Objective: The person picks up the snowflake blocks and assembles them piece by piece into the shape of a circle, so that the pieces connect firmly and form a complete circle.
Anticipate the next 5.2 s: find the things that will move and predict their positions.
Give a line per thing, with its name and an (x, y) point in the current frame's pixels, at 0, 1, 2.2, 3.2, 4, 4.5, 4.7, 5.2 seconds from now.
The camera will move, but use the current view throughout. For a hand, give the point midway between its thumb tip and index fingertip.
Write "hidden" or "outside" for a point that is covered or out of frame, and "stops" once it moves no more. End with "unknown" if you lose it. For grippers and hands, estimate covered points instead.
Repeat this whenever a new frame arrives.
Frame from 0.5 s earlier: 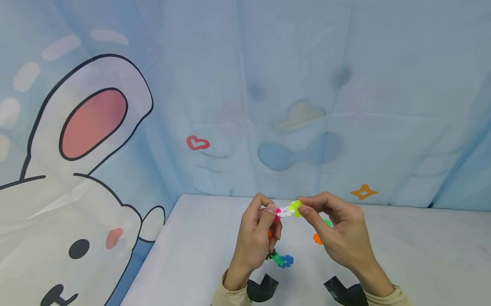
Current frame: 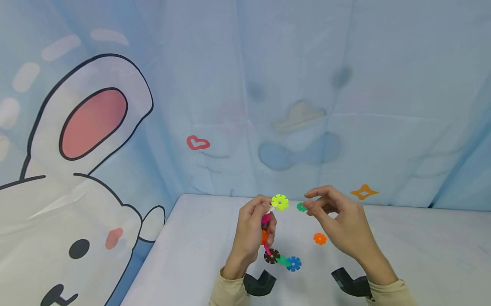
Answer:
chain of multicolored snowflake blocks: (265, 237) (259, 236) (265, 242) (272, 248) (260, 240) (236, 236) (235, 235) (233, 234)
orange snowflake block: (320, 239) (320, 238) (297, 204) (298, 209) (280, 203) (253, 200) stops
left hand: (285, 205) (280, 201) (288, 204) (292, 209) (278, 203) (254, 199) (252, 199) (250, 197)
right hand: (317, 201) (330, 236) (313, 206) (315, 205) (314, 199) (327, 201) (319, 202) (312, 210)

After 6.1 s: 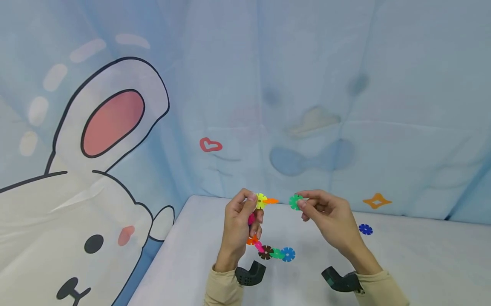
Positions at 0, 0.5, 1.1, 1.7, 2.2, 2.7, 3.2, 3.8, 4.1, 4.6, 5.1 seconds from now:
chain of multicolored snowflake blocks: (252, 241) (261, 245) (263, 246) (273, 253) (270, 254) (260, 247) (267, 251) (273, 251) (277, 252) stops
orange snowflake block: (272, 201) (281, 205) (284, 205) (288, 210) (283, 211) (264, 205) (261, 207) (267, 206) (270, 209) (277, 210) (278, 213)
teal green snowflake block: (296, 201) (296, 205) (301, 205) (300, 210) (294, 209) (274, 200) (269, 200) (274, 201) (278, 202) (283, 204) (284, 206)
light green snowflake block: hidden hidden hidden hidden hidden (337, 228) (335, 231) (304, 205) (293, 208) stops
left hand: (271, 200) (279, 203) (282, 204) (288, 209) (283, 208) (273, 201) (272, 202) (281, 199) (285, 200) (291, 202) (292, 205)
right hand: (310, 199) (310, 201) (315, 202) (316, 208) (319, 199) (345, 225) (343, 232) (320, 206) (308, 210) stops

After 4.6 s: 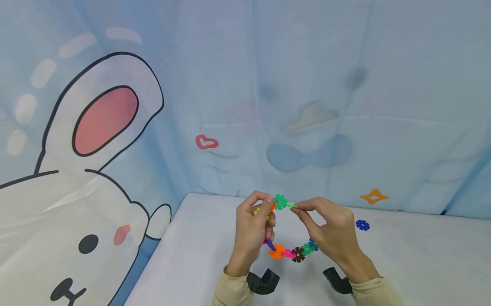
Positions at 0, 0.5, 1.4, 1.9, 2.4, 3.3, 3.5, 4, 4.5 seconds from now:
chain of multicolored snowflake blocks: (278, 252) (277, 252) (258, 251) (260, 249) (264, 251) (269, 255) (271, 255) (273, 256) (276, 257)
orange snowflake block: (274, 207) (275, 210) hidden hidden (262, 208) (268, 212) (269, 214) (270, 215) hidden
teal green snowflake block: (280, 201) (281, 204) (266, 207) (268, 206) (267, 202) (275, 203) (276, 204) stops
light green snowflake block: (291, 205) (290, 208) (276, 213) (278, 211) (279, 206) (287, 204) stops
purple snowflake block: hidden hidden (344, 226) (346, 226) (344, 214) (301, 206) stops
left hand: (288, 199) (289, 202) (276, 205) (278, 203) (276, 202) (283, 204) (283, 205) stops
right hand: (306, 206) (306, 208) (354, 226) (355, 224) (350, 217) (315, 206) stops

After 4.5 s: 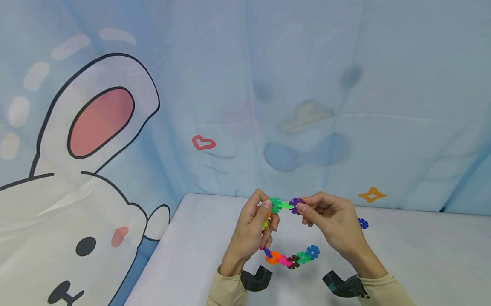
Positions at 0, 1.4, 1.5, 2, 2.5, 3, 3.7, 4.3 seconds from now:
chain of multicolored snowflake blocks: (273, 258) (278, 258) (279, 258) (283, 256) (280, 265) (291, 263) (295, 265) (303, 264)
orange snowflake block: hidden (268, 220) (269, 220) (264, 220) (267, 223) (266, 229) (269, 232) (272, 236)
teal green snowflake block: (275, 206) (275, 209) (275, 210) (269, 210) (268, 215) (266, 217) (273, 220) (276, 223)
light green snowflake block: (285, 206) (284, 209) (285, 210) (279, 207) (276, 206) (272, 210) (278, 211) (281, 213)
purple snowflake block: (296, 206) (294, 206) (294, 209) (289, 206) (285, 200) (279, 202) (285, 203) (286, 204)
dark blue snowflake block: (363, 224) (363, 224) (363, 224) (363, 224) (362, 222) (333, 206) (297, 205) (300, 205)
left hand: (284, 205) (284, 205) (286, 202) (288, 198) (288, 200) (285, 206) (292, 203) (294, 204)
right hand: (311, 205) (308, 203) (311, 200) (368, 204) (371, 220) (346, 205) (316, 206) (315, 204)

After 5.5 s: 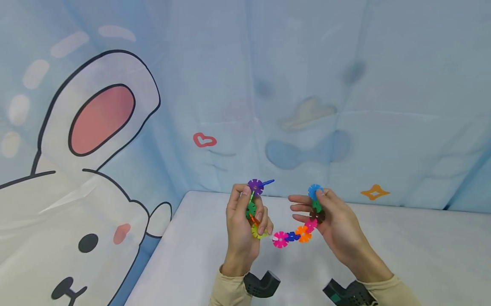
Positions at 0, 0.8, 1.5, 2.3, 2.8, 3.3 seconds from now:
chain of multicolored snowflake blocks: (301, 235) (300, 245) (303, 247) (306, 248) (303, 246) (320, 231)
orange snowflake block: (255, 221) (262, 229) (264, 233) (267, 230) (268, 228) (292, 208)
teal green snowflake block: (252, 208) (263, 216) (266, 221) (271, 223) (266, 216) (291, 196)
light green snowflake block: (252, 196) (266, 204) (271, 209) (274, 211) (273, 206) (298, 189)
purple snowflake block: (255, 187) (270, 196) (276, 201) (279, 202) (281, 197) (308, 183)
dark blue snowflake block: (268, 182) (285, 194) (291, 200) (293, 201) (294, 197) (319, 185)
left hand: (265, 191) (280, 197) (285, 201) (287, 202) (281, 193) (302, 211)
right hand: (322, 192) (319, 195) (321, 200) (320, 199) (320, 196) (343, 185)

